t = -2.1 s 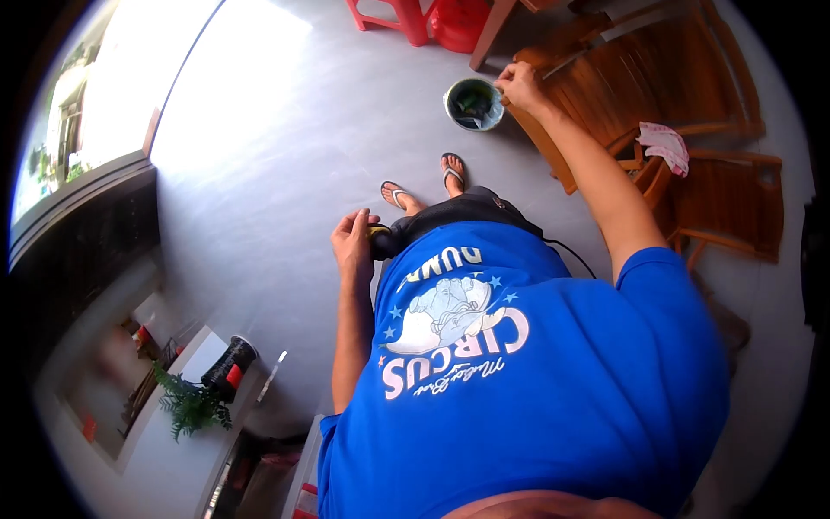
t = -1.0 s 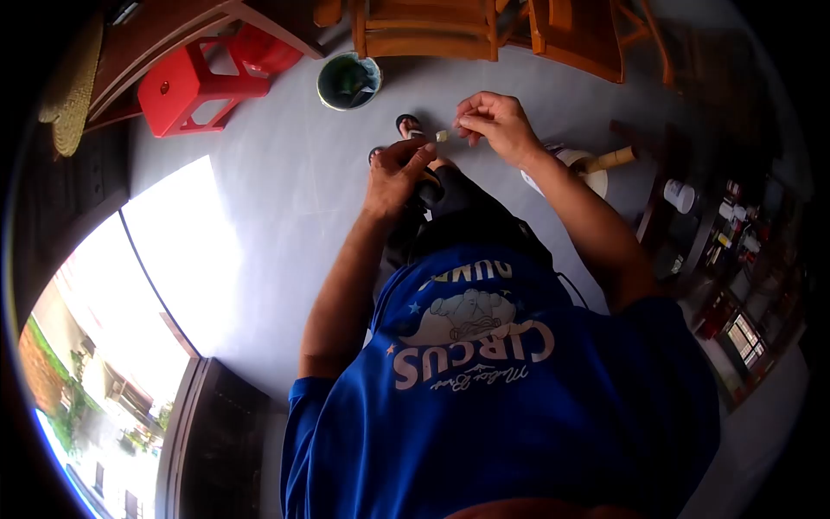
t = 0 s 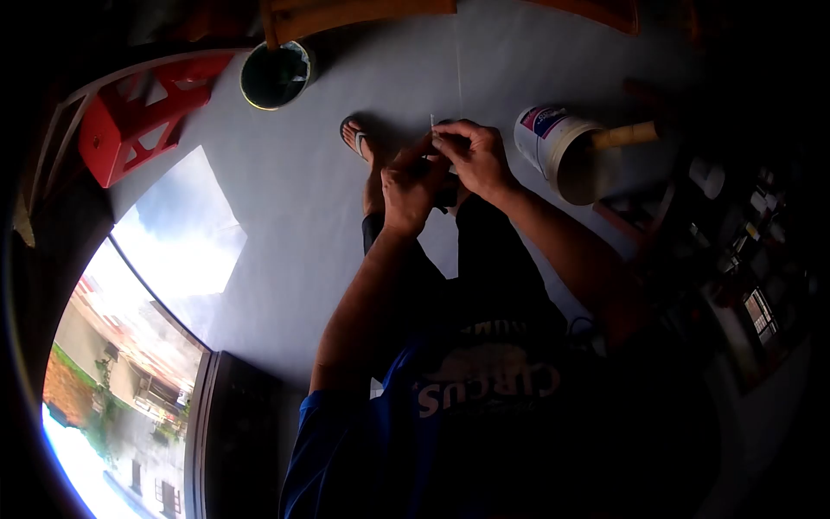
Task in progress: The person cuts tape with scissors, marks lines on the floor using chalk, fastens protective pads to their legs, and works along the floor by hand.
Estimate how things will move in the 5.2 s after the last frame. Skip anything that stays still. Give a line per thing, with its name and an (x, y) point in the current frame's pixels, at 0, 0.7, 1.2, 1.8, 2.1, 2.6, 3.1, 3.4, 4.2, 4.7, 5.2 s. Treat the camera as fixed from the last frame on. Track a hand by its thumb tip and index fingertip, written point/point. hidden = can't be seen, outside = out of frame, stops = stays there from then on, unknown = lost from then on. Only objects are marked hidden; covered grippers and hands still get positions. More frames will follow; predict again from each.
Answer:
small strip of clear tape: (432, 126) (421, 66) (417, 66) (415, 69) (429, 67) (445, 66) (475, 69) (467, 69) (453, 83) (478, 104) (467, 133)
black protective pads: (441, 189) (399, 152) (403, 143) (404, 144) (404, 142) (402, 139) (400, 135) (401, 135) (403, 136) hidden hidden
left hand: (443, 158)/(435, 139) (433, 141)/(429, 139) (438, 138)/(433, 133) (440, 139)/(436, 134) (440, 138)/(436, 134) (438, 138)/(433, 134) (436, 136)/(432, 130) (437, 135)/(433, 130) (438, 137)/(435, 132) (427, 111)/(424, 107) outside
right hand: (436, 141)/(433, 130) (425, 74)/(426, 72) (418, 68)/(418, 68) (417, 74)/(418, 74) (430, 70)/(431, 68) (446, 67)/(448, 63) (475, 71)/(476, 69) (470, 68)/(471, 68) (455, 83)/(455, 80) (477, 108)/(475, 108) (467, 137)/(466, 139)

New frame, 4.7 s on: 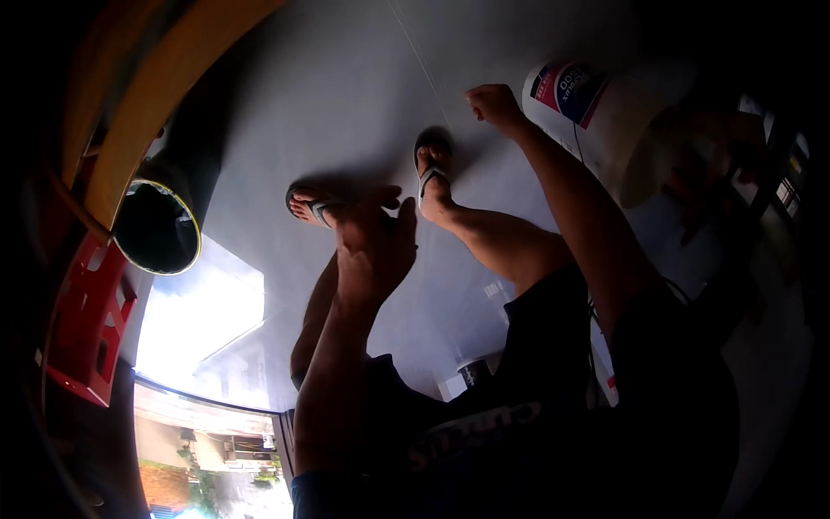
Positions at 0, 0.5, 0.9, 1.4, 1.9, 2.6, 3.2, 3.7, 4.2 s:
small strip of clear tape: (466, 95) (464, 142) (450, 132) (450, 127) (425, 105) outside (435, 2) (378, 67) (296, 29)
black protective pads: hidden hidden hidden hidden hidden hidden hidden (130, 4) (76, 171)
left hand: (404, 208)/(396, 199) outside (195, 7)/outside (190, 9)/outside outside outside outside outside (72, 154)/(68, 162)
right hand: (468, 103)/(464, 103) (467, 148)/(466, 149) (446, 143)/(446, 145) (452, 130)/(449, 133) (430, 107)/(423, 106) outside (433, 5)/(429, 4) (386, 65)/(378, 63) (305, 38)/(300, 35)

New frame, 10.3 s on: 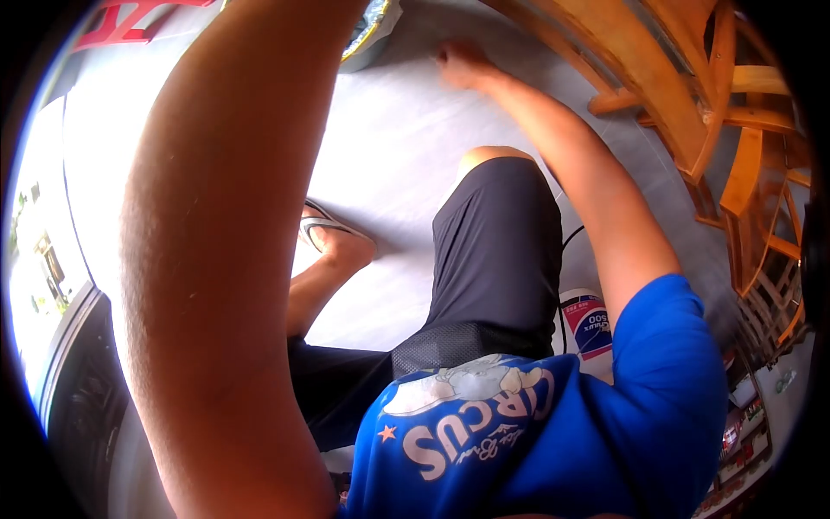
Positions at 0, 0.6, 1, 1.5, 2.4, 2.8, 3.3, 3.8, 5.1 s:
small strip of clear tape: hidden (425, 154) (393, 168) (344, 135) (340, 68) (344, 83) (330, 109) (325, 110) (328, 149)
black protective pads: hidden hidden (192, 362) (197, 367) (207, 370) (208, 377) (209, 380) stops

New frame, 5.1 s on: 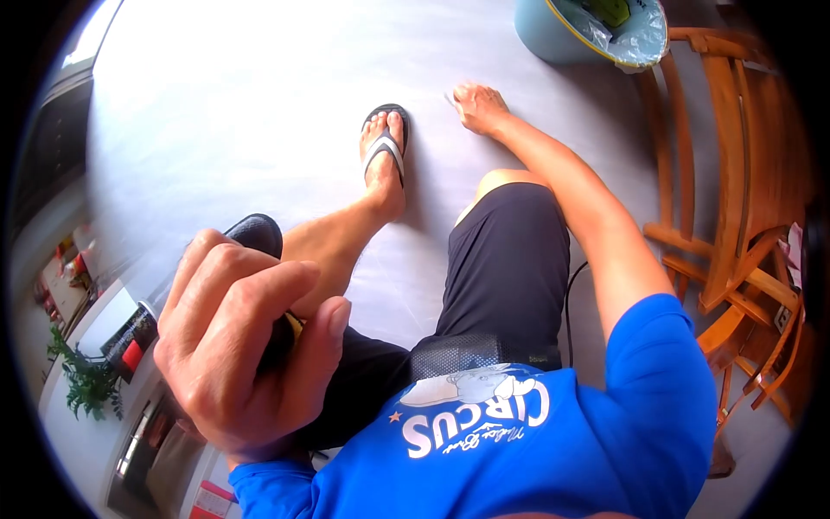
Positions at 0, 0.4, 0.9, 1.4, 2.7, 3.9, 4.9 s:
small strip of clear tape: (449, 99) (487, 68) (406, 31) (386, 41) (339, 51) (168, 53) (218, 67)
black protective pads: (255, 244) (242, 236) (218, 270) (195, 277) (270, 239) hidden (171, 283)
left hand: (329, 302)/(299, 273) (313, 289)/(290, 264) (288, 314)/(263, 298) (261, 322)/(236, 303) (355, 300)/(335, 285) (170, 243)/(171, 253) (175, 270)/(177, 270)
right hand: (457, 104)/(459, 101) (489, 77)/(494, 77) (414, 39)/(417, 37) (395, 45)/(397, 45) (350, 57)/(353, 61) (167, 51)/(176, 47) (219, 62)/(226, 61)

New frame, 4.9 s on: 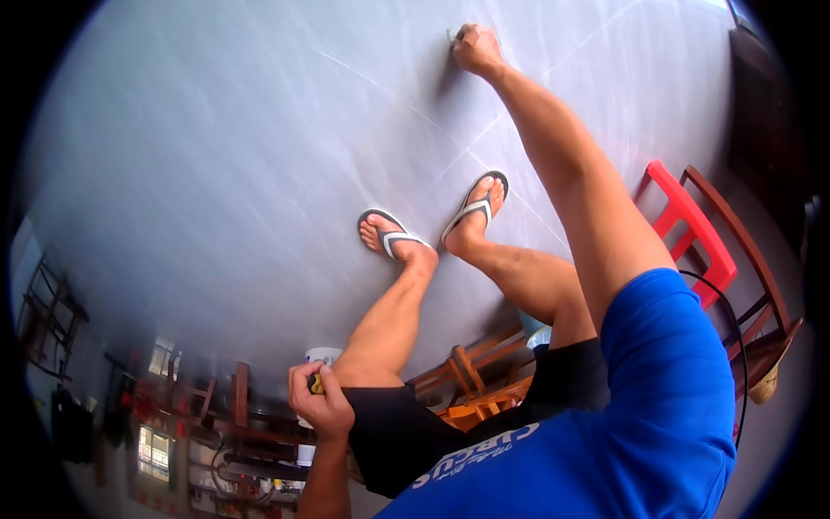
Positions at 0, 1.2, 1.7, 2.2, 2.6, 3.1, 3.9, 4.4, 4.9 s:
small strip of clear tape: (450, 35) (599, 413) (579, 408) (573, 414) (584, 428) hidden hidden hidden hidden
black protective pads: (315, 384) hidden hidden hidden hidden (515, 477) (500, 508) outside outside
left hand: (322, 371)/(321, 370) (313, 415)/(298, 406) (396, 466)/(380, 456) (460, 481)/(444, 477) (490, 477)/(476, 470) (559, 449)/(537, 449) (501, 513)/(508, 504) outside outside
right hand: (460, 43)/(458, 45) (594, 420)/(592, 418) (574, 410)/(575, 411) (575, 413)/(573, 415) (586, 427)/(582, 430) (532, 476)/(519, 475) (424, 511)/(420, 503) outside outside

